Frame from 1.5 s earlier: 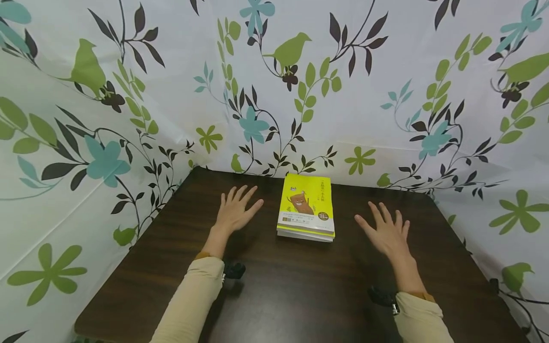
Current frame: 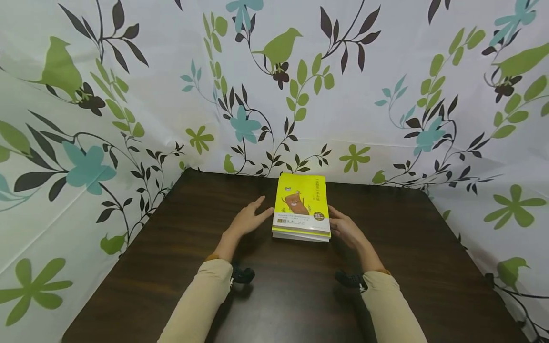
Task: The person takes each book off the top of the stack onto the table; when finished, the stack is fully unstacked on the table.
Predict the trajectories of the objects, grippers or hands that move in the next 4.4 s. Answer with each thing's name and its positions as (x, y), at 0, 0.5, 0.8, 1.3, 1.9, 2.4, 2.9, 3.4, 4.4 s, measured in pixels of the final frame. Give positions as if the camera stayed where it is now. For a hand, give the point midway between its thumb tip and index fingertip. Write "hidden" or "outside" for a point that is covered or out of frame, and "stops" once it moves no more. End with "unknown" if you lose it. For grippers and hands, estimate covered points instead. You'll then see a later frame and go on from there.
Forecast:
yellow book with brown cartoon character: (302, 203) (302, 203) (302, 203) (299, 202) (289, 202) (278, 196) (268, 193) (255, 192) (239, 193)
left hand: (265, 203) (280, 212) (281, 215) (273, 211) (262, 206) (252, 202) (240, 202) (228, 200) (210, 201)

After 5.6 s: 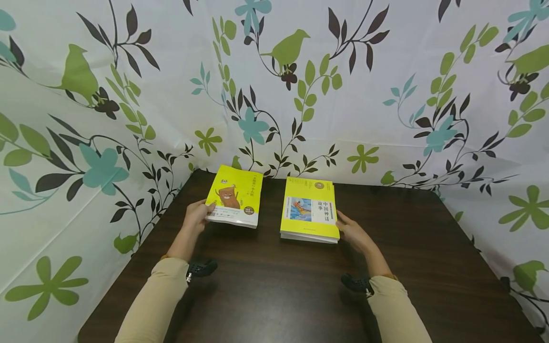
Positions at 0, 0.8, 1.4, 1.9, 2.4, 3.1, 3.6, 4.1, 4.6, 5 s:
yellow book with brown cartoon character: (235, 195) (225, 197) (218, 199) (216, 200) stops
left hand: (207, 203) (196, 207) (188, 209) (186, 210) (184, 207) (221, 194) (249, 199) (268, 205) (281, 214) (286, 218)

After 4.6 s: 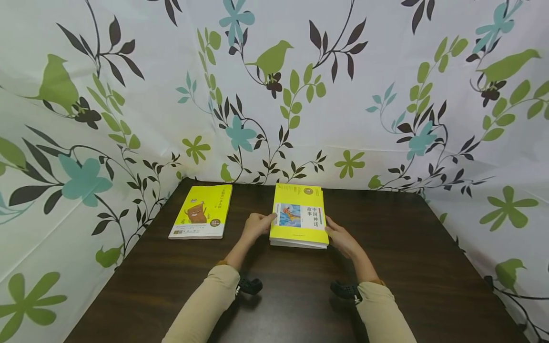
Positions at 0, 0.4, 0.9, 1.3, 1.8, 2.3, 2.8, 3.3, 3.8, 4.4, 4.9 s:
yellow book with blue picture: (298, 214) (298, 214) (297, 214) (294, 210) (288, 211) (279, 205) (271, 203) (259, 203) (251, 204) (245, 203) (243, 209)
left hand: (270, 220) (275, 224) (272, 224) (269, 218) (263, 217) (254, 213) (245, 213) (233, 213) (224, 214) (216, 214) (209, 216)

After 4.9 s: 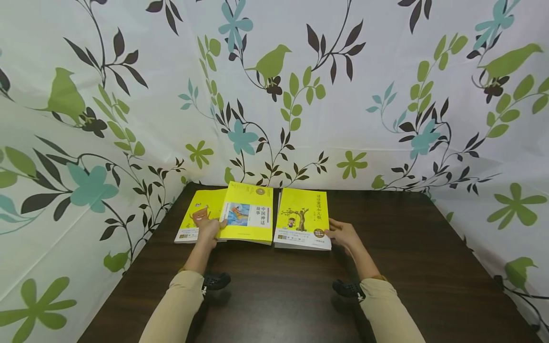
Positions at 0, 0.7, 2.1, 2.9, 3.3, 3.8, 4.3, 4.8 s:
yellow book with tree drawing: (303, 217) (303, 217) (303, 217) (303, 217) (305, 216) (309, 211) (313, 208) (317, 208)
left hand: (213, 219) (226, 227) (269, 226) (274, 228) stops
right hand: (326, 227) (327, 226) (326, 227) (323, 229) (327, 228) (333, 220) (336, 216) (341, 218)

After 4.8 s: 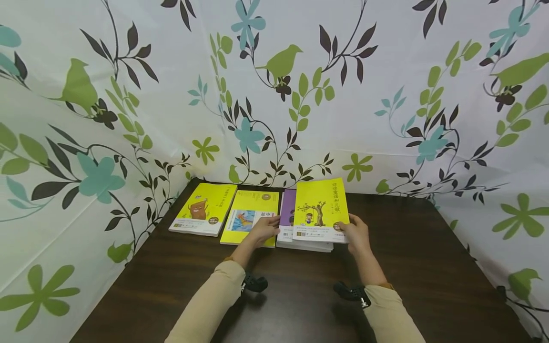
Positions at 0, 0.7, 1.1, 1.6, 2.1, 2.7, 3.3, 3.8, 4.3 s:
yellow book with tree drawing: (321, 210) (330, 210) (335, 211) (343, 215) (350, 216) (359, 217) (361, 222) (358, 225) (357, 230)
right hand: (345, 220) (355, 220) (360, 223) (369, 228) (377, 229) (386, 230) (389, 235) (386, 236) (383, 245)

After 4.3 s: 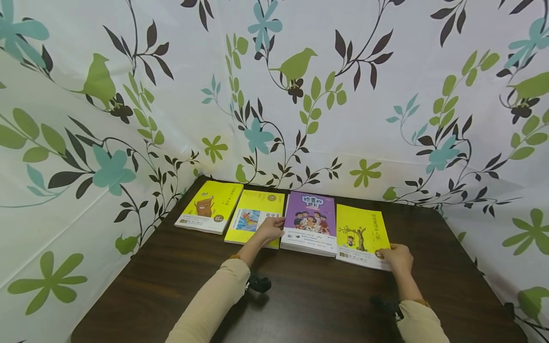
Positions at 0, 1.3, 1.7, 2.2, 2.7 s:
purple book with cartoon children: (310, 222) (310, 222) (315, 223) (320, 217) (322, 218)
right hand: (389, 252) (337, 230) (333, 226) (339, 219) (344, 220)

